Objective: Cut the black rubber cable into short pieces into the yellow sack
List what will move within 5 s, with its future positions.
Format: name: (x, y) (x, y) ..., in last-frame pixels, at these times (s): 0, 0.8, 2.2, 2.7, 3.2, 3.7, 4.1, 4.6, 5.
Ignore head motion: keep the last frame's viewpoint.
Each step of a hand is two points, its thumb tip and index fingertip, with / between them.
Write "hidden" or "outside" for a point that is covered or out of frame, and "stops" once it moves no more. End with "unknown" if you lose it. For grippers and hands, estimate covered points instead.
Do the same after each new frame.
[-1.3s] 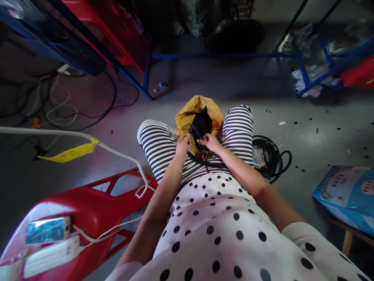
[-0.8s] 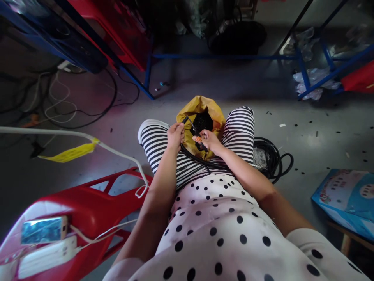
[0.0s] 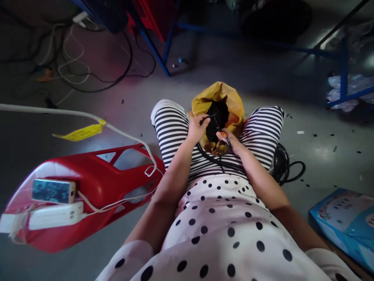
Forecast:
left hand: (209, 119)/(210, 117) (212, 122)/(214, 119) (213, 125)/(213, 125) (210, 123)/(211, 125) (209, 122)/(211, 120) (211, 123)/(213, 122) (211, 124)/(214, 123) (214, 129)/(217, 127) (213, 128)/(215, 127)

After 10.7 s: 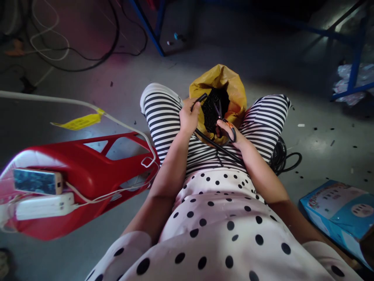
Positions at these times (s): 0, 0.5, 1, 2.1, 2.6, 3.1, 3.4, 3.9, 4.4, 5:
black rubber cable: (206, 140) (204, 144) (204, 144) (203, 146) stops
left hand: (200, 99)/(201, 100) (200, 102)/(201, 100) (202, 103)/(204, 101) (207, 109)/(209, 106) (211, 113)/(214, 111) (212, 116)/(215, 115) (212, 116)/(215, 117) (212, 114)/(212, 117) (213, 118)/(214, 120) (214, 121)/(214, 122)
right hand: (216, 120)/(217, 127) (222, 118)/(225, 125) (228, 114)/(217, 128) unknown

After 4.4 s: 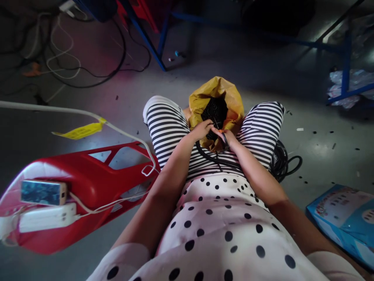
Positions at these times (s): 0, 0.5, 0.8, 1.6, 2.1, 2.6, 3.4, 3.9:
black rubber cable: (203, 155) (203, 155) (203, 153) (204, 153) (200, 145) (198, 155) (198, 160) (198, 160)
left hand: (212, 126)/(212, 128) (212, 128)/(212, 129) (212, 127)/(211, 129) (210, 120)/(209, 123) (193, 104)/(191, 110) (204, 109)/(202, 112) (206, 119)/(207, 118) (207, 118)/(207, 119)
right hand: (210, 128)/(215, 137) (209, 130)/(218, 141) (209, 132)/(218, 140) (210, 126)/(219, 134) (213, 131)/(218, 134) (219, 126)/(219, 133) (212, 127)/(219, 134) (212, 127)/(219, 134)

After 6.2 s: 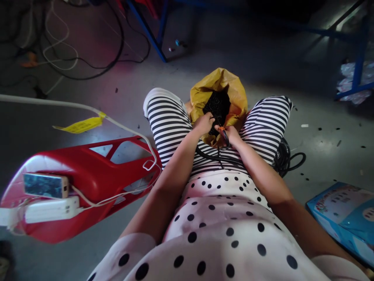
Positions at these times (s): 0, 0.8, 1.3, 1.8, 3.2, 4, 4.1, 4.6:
orange and black scissors: (222, 129) (226, 124) (226, 123) (225, 122) (231, 121) (227, 121) (228, 122) (229, 119)
black rubber cable: (202, 155) (198, 154) (197, 156) (199, 159) (210, 147) stops
left hand: (213, 119)/(214, 119) (207, 119)/(212, 118) (204, 112)/(203, 113) (219, 115)/(212, 117) (226, 130)/(224, 129) (229, 127)/(219, 127) (228, 129)/(220, 128) (229, 135)/(225, 131)
right hand: (211, 126)/(221, 135) (216, 118)/(223, 129) (220, 122)/(224, 131) (214, 123)/(229, 128) (221, 118)/(231, 125) (215, 122)/(227, 126) (215, 121)/(228, 125) (219, 122)/(229, 126)

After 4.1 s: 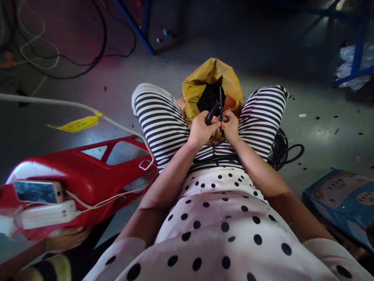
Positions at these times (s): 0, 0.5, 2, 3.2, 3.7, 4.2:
black rubber cable: (203, 144) (203, 145) (201, 146) (196, 158) (195, 153) (198, 141)
left hand: (222, 123)/(213, 122) (223, 129)/(219, 125) (219, 120)/(212, 125) (220, 125)/(213, 124) (201, 103)/(197, 111) (199, 96)/(195, 99)
right hand: (209, 116)/(222, 120) (213, 117)/(223, 120) (214, 117)/(223, 121) (211, 116)/(222, 120) (211, 115)/(218, 121) (209, 124)/(215, 126)

